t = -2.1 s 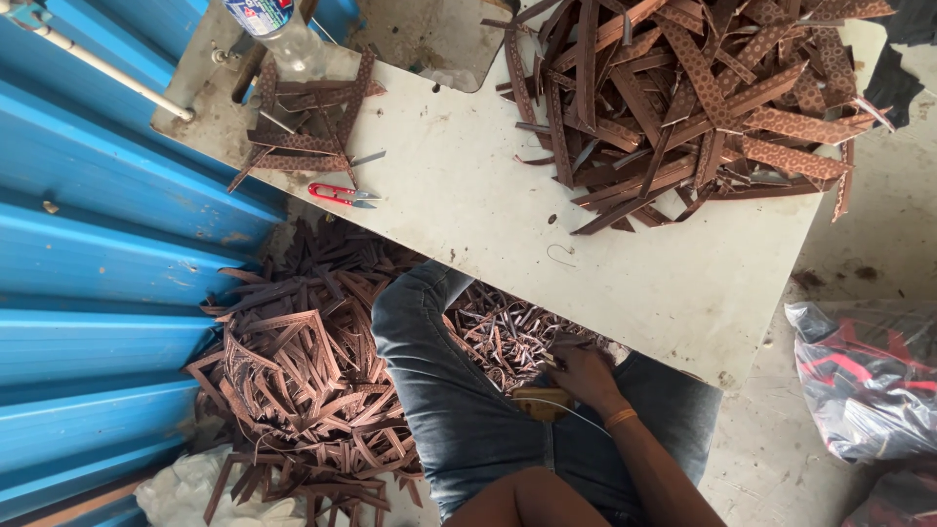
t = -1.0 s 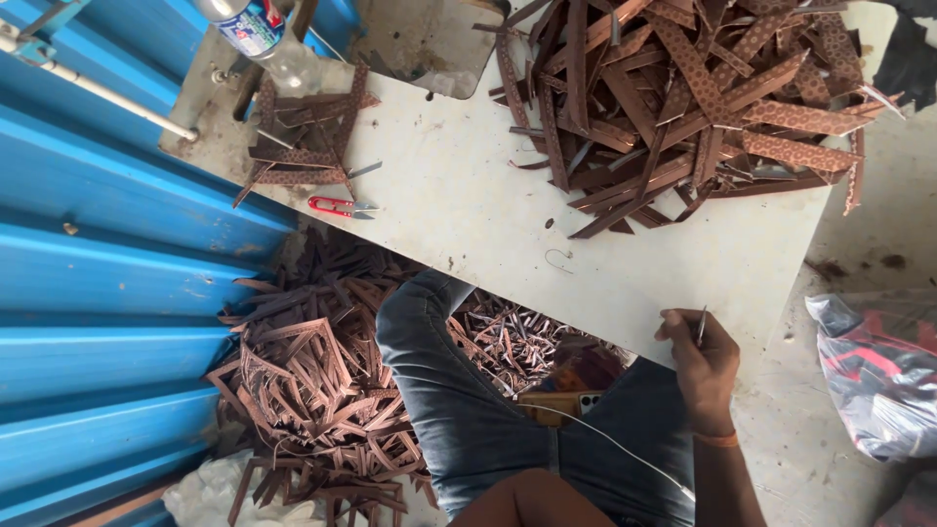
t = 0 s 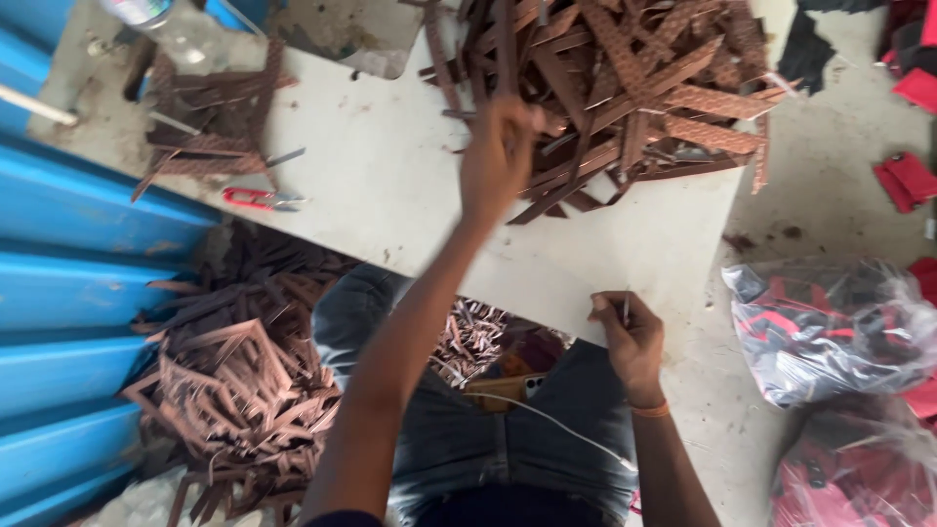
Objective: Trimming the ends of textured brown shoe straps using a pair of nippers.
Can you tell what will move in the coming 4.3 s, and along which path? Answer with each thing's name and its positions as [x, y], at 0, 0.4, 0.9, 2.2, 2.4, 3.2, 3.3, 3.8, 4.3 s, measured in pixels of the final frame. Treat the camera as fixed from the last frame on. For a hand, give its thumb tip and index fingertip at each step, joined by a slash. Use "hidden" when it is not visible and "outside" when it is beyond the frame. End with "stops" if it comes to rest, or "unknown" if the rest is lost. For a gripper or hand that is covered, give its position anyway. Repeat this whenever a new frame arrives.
metal thread nippers with red grip: [627, 312] [619, 320] [619, 313] [602, 311] [601, 317] [579, 309] stops
textured brown V-shaped shoe strap: hidden [494, 55] [606, 281] [574, 267] stops
left hand: [539, 129]/[525, 117] [507, 80]/[484, 64] [594, 354]/[584, 329] [552, 297]/[556, 282] [547, 290]/[553, 283] [552, 286]/[554, 281] [552, 285]/[554, 280] [553, 304]/[558, 285] [549, 281]/[551, 275]
right hand: [598, 299]/[595, 300] [590, 315]/[588, 306] [593, 304]/[588, 304] [576, 303]/[577, 299] [579, 316]/[592, 296] [574, 309]/[581, 298] [574, 308]/[581, 297] stops

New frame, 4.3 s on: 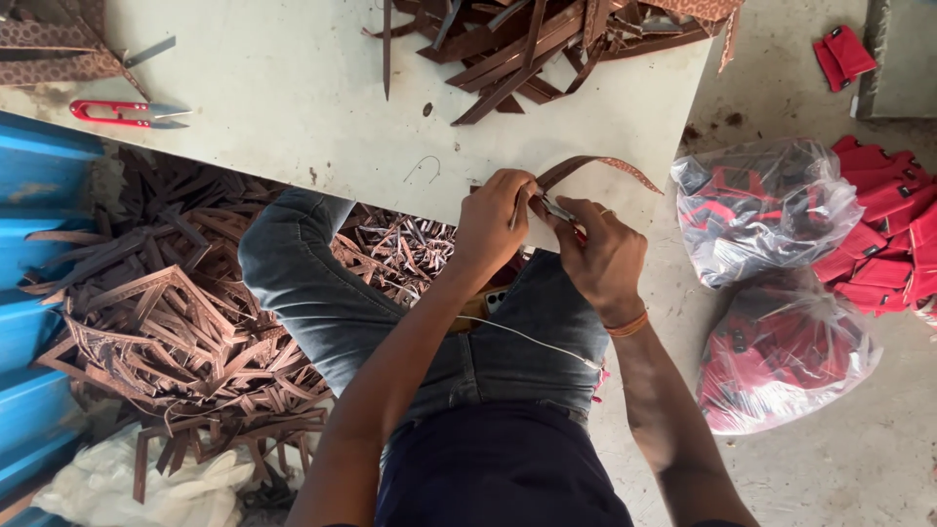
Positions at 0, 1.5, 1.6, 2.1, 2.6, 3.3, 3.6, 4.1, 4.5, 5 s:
metal thread nippers with red grip: [562, 215] [549, 206] [548, 205] [551, 206] [548, 203] [545, 203] [544, 204] [541, 203] [538, 197] [565, 222]
left hand: [530, 191]/[532, 182] [516, 186]/[515, 182] [513, 181]/[512, 180] [520, 185]/[517, 180] [516, 192]/[514, 185] [506, 186]/[507, 184] [499, 185]/[500, 187] [501, 193]/[499, 187] [489, 189]/[494, 193] [398, 244]/[384, 239]
right hand: [560, 215]/[565, 200] [547, 210]/[550, 200] [552, 211]/[551, 200] [548, 209]/[559, 204] [546, 207]/[558, 199] [537, 207]/[552, 198] [538, 208]/[551, 199] [539, 208]/[553, 201] [536, 200]/[552, 194] [550, 230]/[565, 212]

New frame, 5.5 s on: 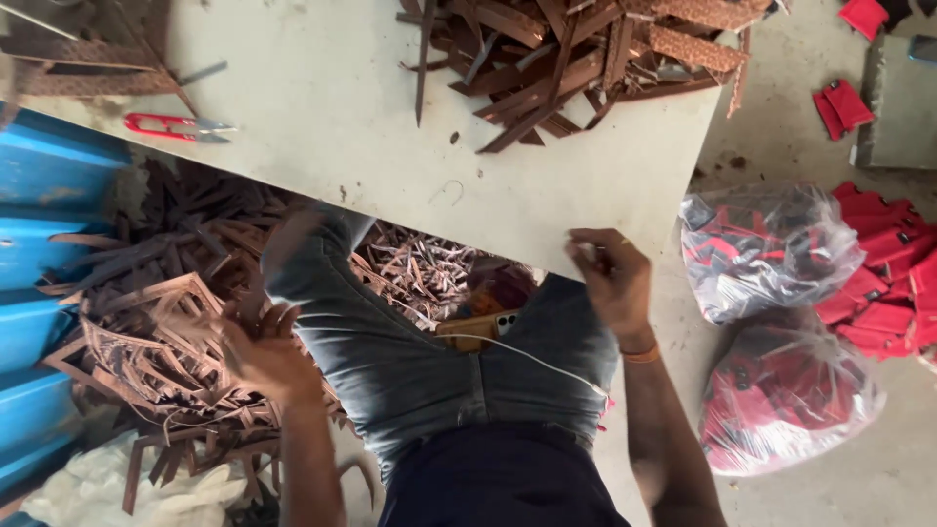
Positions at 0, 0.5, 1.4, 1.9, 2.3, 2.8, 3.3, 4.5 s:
metal thread nippers with red grip: [600, 258] [620, 249] [672, 275] [603, 258] [602, 262] [603, 264] [599, 236] [567, 240]
textured brown V-shaped shoe strap: hidden outside [571, 199] [550, 205] [560, 215] [548, 199] [547, 197] [554, 203]
left hand: [246, 318]/[264, 304] [466, 31]/outside [575, 183]/[566, 163] [548, 221]/[547, 188] [556, 212]/[573, 177] [542, 246]/[562, 226] [528, 235]/[536, 208] [542, 223]/[539, 219]
right hand: [567, 254]/[572, 240] [594, 238]/[593, 232] [658, 260]/[662, 250] [591, 252]/[607, 251] [590, 256]/[609, 251] [591, 256]/[607, 251] [584, 226]/[595, 208] [568, 240]/[566, 225]

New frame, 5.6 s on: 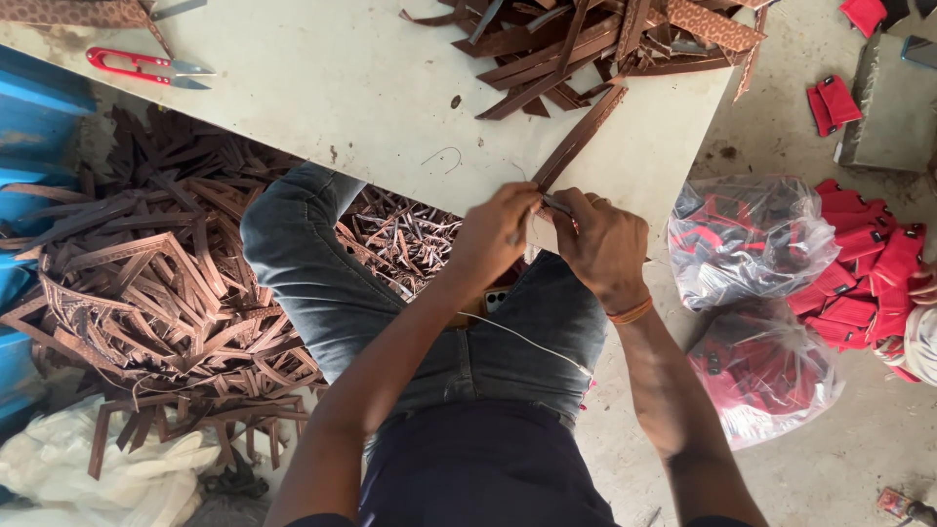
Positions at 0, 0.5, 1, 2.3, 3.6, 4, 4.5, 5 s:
metal thread nippers with red grip: [559, 209] [562, 214] [560, 211] [546, 207] [539, 204] [528, 209] [525, 206] [540, 215]
textured brown V-shaped shoe strap: [549, 173] [548, 177] [545, 174] [545, 175] [537, 180] stops
left hand: [532, 214]/[536, 197] [526, 197]/[531, 189] [519, 192]/[518, 190] [513, 197]/[510, 195] [494, 193]/[503, 194] [489, 182]/[500, 195] [482, 189]/[492, 198] [378, 228]/[395, 228]
right hand: [553, 206]/[558, 201] [562, 215]/[566, 205] [557, 211]/[569, 201] [540, 209]/[559, 202] [532, 204]/[552, 206] [524, 213]/[545, 206] [521, 209]/[540, 202] [527, 224]/[547, 202]

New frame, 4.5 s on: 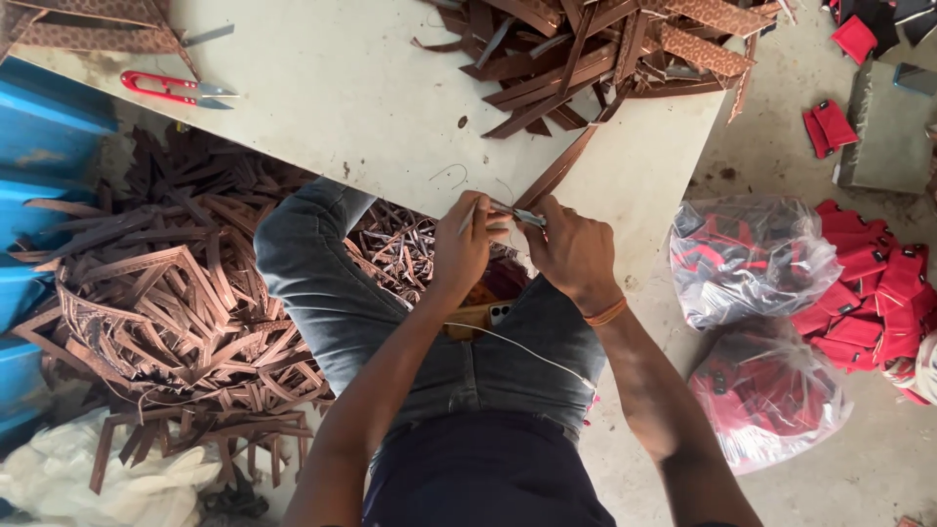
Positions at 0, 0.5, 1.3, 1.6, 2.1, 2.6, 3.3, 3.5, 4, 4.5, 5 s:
metal thread nippers with red grip: [529, 218] [543, 227] [605, 248] [614, 242] [622, 245] [590, 230] [639, 226] [639, 216] [609, 228] [582, 217] [585, 223]
textured brown V-shaped shoe strap: [536, 192] [537, 196] [141, 270] hidden hidden hidden hidden hidden hidden hidden hidden
textured brown V-shaped shoe strap: hidden hidden hidden hidden outside [587, 177] [574, 176] [570, 179] stops
left hand: [487, 201]/[496, 210] [385, 237]/[401, 239] [266, 305]/[289, 289] [423, 109]/[428, 107] outside [560, 258]/[551, 239] [561, 209]/[557, 191] [565, 212]/[557, 194] [553, 200]/[553, 195] [541, 218]/[554, 199] [547, 203]/[550, 196]
right hand: [524, 221]/[543, 214] [530, 235]/[550, 214] [581, 240]/[586, 235] [590, 236]/[590, 233] [597, 235]/[597, 232] [569, 236]/[570, 224] [620, 216]/[624, 206] [620, 211]/[617, 214] [591, 224]/[596, 202] [578, 215]/[582, 209] [581, 218]/[584, 211]

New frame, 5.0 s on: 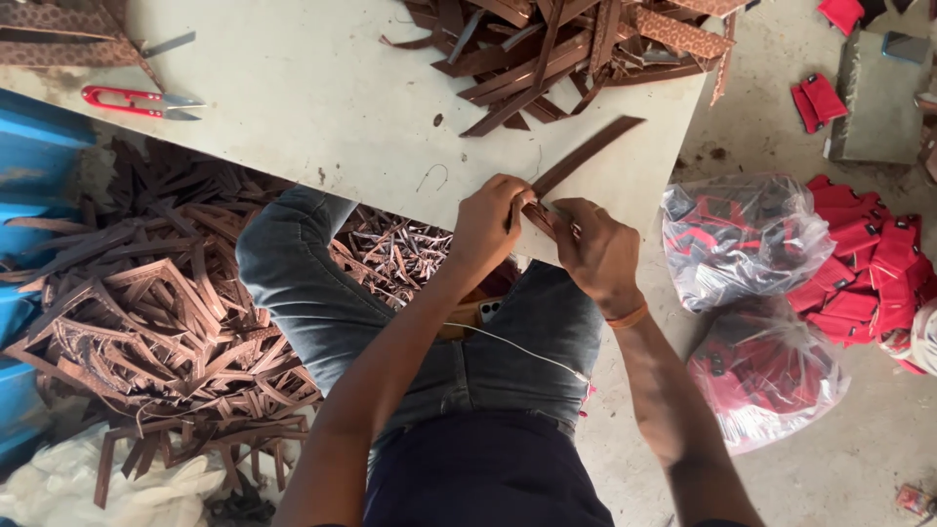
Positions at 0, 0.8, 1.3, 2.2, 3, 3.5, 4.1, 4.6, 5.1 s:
metal thread nippers with red grip: [561, 220] [567, 217] [557, 214] [547, 209] [545, 210] [533, 205] stops
left hand: [524, 200]/[527, 192] [520, 197]/[524, 190] [514, 187]/[517, 187] [512, 188]/[510, 189] [509, 203]/[505, 195] [491, 185]/[496, 197] [498, 191]/[495, 192] [494, 186]/[497, 190] [483, 187]/[493, 193]
right hand: [557, 214]/[559, 207] [558, 212]/[564, 201] [551, 209]/[561, 206] [545, 212]/[557, 208] [546, 212]/[558, 205] [530, 209]/[548, 208] stops

